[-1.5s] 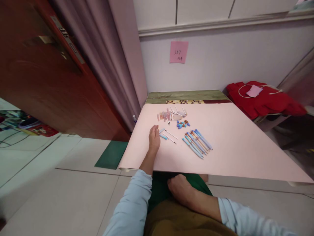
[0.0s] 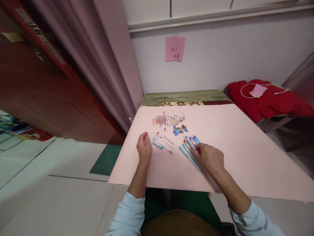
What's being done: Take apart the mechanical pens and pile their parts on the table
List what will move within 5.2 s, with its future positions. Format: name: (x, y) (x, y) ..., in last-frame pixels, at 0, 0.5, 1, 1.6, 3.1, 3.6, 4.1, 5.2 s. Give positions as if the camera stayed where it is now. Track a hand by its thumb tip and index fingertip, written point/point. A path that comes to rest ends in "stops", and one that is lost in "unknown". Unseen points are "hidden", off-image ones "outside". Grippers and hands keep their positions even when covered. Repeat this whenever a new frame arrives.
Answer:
periwinkle blue pen: (189, 151) (173, 144) (169, 140) (175, 139) (178, 141) (174, 139) (173, 141) (165, 141)
light blue pen: (189, 159) hidden hidden hidden hidden hidden hidden (185, 147)
left hand: (148, 136)/(148, 133) (170, 138)/(173, 136) (172, 136)/(172, 138) (174, 131)/(172, 130) (168, 142)/(161, 135) (166, 133)/(166, 136) (157, 128)/(157, 131) (152, 133)/(152, 134)
right hand: (196, 148)/(198, 152) (175, 142)/(172, 149) (171, 145)/(174, 151) (178, 135)/(175, 145) (178, 141)/(181, 147) (176, 140)/(176, 147) (178, 144)/(181, 148) (191, 152)/(193, 154)

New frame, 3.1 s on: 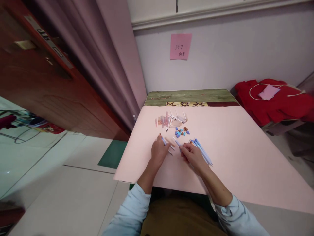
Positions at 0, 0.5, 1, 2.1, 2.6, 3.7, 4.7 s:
periwinkle blue pen: (179, 145) (175, 144) (174, 146) (167, 144) stops
light blue pen: hidden hidden hidden (186, 150) (173, 144) (173, 140) (178, 140)
left hand: (170, 144)/(163, 137) (168, 137)/(168, 139) (159, 132)/(159, 135) (155, 136)/(154, 137) (171, 139)/(174, 137) (175, 139)/(176, 138) (155, 136)/(157, 133)
right hand: (179, 146)/(182, 152) (177, 145)/(177, 151) (179, 148)/(181, 153) (191, 156)/(193, 158) (174, 146)/(173, 148) (176, 142)/(175, 151) (181, 141)/(178, 146)

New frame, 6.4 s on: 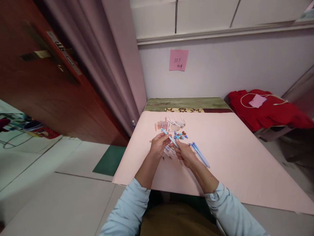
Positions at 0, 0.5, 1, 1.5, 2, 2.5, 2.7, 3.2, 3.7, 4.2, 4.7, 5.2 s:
light blue pen: hidden hidden hidden hidden (189, 159) (189, 159) (189, 159) (188, 160) (179, 148) (173, 146) stops
left hand: (170, 135)/(168, 134) (169, 134)/(165, 134) (167, 134)/(161, 135) (165, 136)/(162, 136) (152, 136)/(152, 134) (155, 145)/(151, 140) (155, 138)/(152, 133) (158, 139)/(157, 137) (155, 141)/(156, 139) (156, 140)/(156, 134) (158, 138)/(160, 139) (155, 138)/(156, 132)
right hand: (175, 139)/(172, 147) (177, 144)/(180, 146) (180, 146)/(182, 148) (178, 143)/(179, 146) (189, 149)/(190, 152) (193, 166)/(198, 166) (193, 167)/(197, 166) (194, 166)/(197, 168) (182, 153)/(183, 154) (176, 150)/(176, 153) (176, 152)/(175, 154) (176, 154)/(177, 156)

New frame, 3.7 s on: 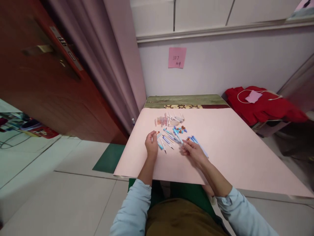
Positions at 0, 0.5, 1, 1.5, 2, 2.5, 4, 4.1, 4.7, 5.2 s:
light blue pen: (179, 137) (172, 136) (172, 138) (173, 139) (175, 138) (176, 138) (161, 133) (161, 133) (159, 135) (158, 134)
left hand: (155, 135)/(156, 132) (156, 134)/(156, 128) (158, 132)/(160, 134) (155, 132)/(156, 127) (148, 129)/(150, 127) (145, 128)/(148, 127) (159, 129)/(162, 129) (159, 129)/(161, 128) (159, 130)/(160, 131) (160, 132)/(161, 134)
right hand: (182, 143)/(182, 145) (176, 141)/(176, 144) (176, 143)/(175, 146) (176, 145)/(176, 147) (177, 146)/(177, 148) (178, 146)/(177, 149) (164, 136)/(164, 140) (165, 135)/(163, 141) (156, 139)/(161, 142) (159, 136)/(158, 141)

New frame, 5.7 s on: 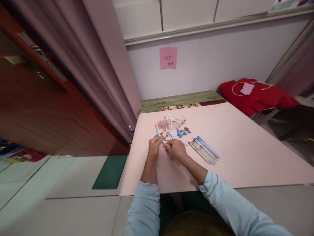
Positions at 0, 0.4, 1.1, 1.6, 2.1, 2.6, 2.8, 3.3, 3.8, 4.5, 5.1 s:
light blue pen: (163, 140) (163, 141) (163, 139) (168, 142) (168, 143) (177, 144) (179, 145) (180, 143) (180, 143) (180, 143) hidden
peach pen with brown top: (200, 153) (200, 153) (200, 153) (200, 153) (200, 153) hidden hidden hidden hidden (196, 147) (170, 138)
light blue pen cap: hidden hidden hidden hidden hidden (160, 136) (159, 136) (160, 138) (162, 140) (160, 144) (160, 144)
right hand: (164, 145)/(167, 150) (164, 141)/(162, 148) (161, 145)/(166, 146) (170, 146)/(173, 149) (169, 144)/(172, 149) (180, 147)/(182, 148) (182, 147)/(184, 149) (191, 147)/(193, 148) (187, 147)/(187, 148) (205, 154)/(205, 155) (174, 141)/(173, 142)

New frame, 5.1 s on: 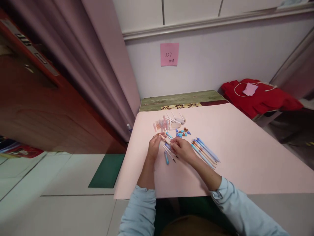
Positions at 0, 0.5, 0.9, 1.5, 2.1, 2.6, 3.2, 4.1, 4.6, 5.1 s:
peach pen with brown top: (168, 140) (163, 143) (160, 141) (161, 144) (164, 144) (163, 144) (174, 145) (184, 151) stops
left hand: (161, 136)/(166, 137) (161, 138)/(164, 137) (158, 138)/(161, 138) (158, 137)/(161, 138) (160, 138)/(162, 138) (161, 138)/(163, 138) (165, 139)/(166, 140) (164, 138)/(163, 145) unknown
right hand: (172, 144)/(171, 145) (165, 143)/(162, 148) (162, 144)/(161, 149) (162, 139)/(163, 150) (165, 140)/(165, 149) (163, 142)/(165, 149) (176, 148)/(180, 149) (189, 149)/(191, 152) (200, 151)/(202, 153) (203, 154)/(204, 156)

